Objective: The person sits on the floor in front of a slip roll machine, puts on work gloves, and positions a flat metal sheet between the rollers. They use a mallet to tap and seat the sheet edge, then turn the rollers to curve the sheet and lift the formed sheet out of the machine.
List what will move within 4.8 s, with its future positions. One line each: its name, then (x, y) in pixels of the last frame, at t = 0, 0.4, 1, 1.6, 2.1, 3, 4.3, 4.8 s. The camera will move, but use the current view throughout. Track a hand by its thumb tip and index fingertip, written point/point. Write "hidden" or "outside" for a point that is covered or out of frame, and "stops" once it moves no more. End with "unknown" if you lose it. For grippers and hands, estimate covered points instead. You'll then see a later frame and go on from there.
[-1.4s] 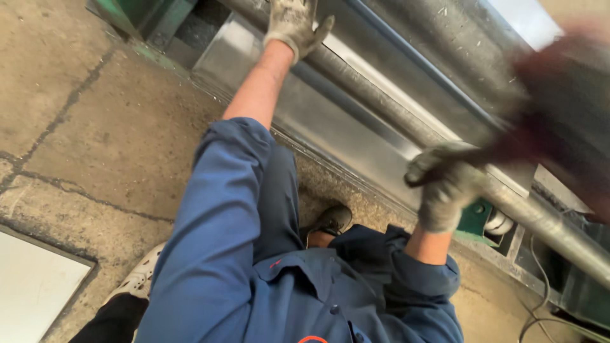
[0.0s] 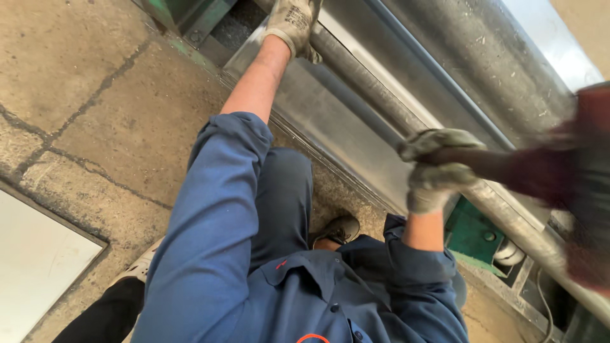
red-headed mallet: (553, 176) (473, 56) (419, 27) (395, 11) (364, 7) (314, 2) outside (381, 79)
right hand: (441, 161)/(429, 136) (431, 131)/(419, 126) (400, 96)/(391, 98) (385, 84)/(372, 90) (367, 72)/(360, 86) (333, 51)/(342, 56) (315, 28)/(330, 24) (393, 131)/(397, 122)

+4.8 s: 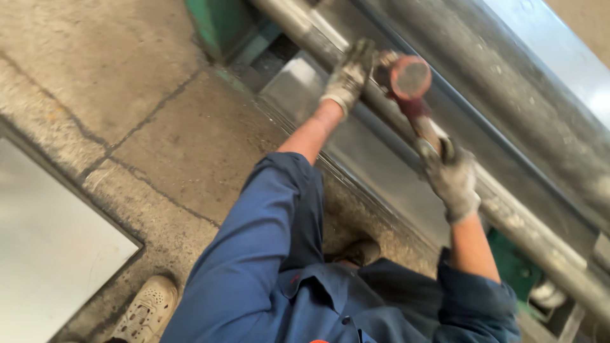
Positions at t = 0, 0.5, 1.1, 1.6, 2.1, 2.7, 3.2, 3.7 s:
red-headed mallet: (412, 100) (509, 302) (459, 301) (459, 301) (459, 301) hidden hidden hidden
silver metal sheet: (472, 138) (472, 138) (472, 138) (481, 141) (475, 151) (416, 214) (426, 216) (409, 232)
left hand: (364, 65)/(379, 48) (340, 100)/(361, 48) (358, 40)/(338, 12) outside (309, 25)/(272, 25) (223, 128)/(195, 128) (308, 52)/(280, 41) (289, 55)/(266, 56)
right hand: (423, 150)/(428, 142) (495, 334)/(489, 340) (523, 309)/(525, 314) (581, 242)/(574, 254) (576, 298)/(560, 305) outside (557, 305)/(554, 312) (556, 330)/(541, 333)

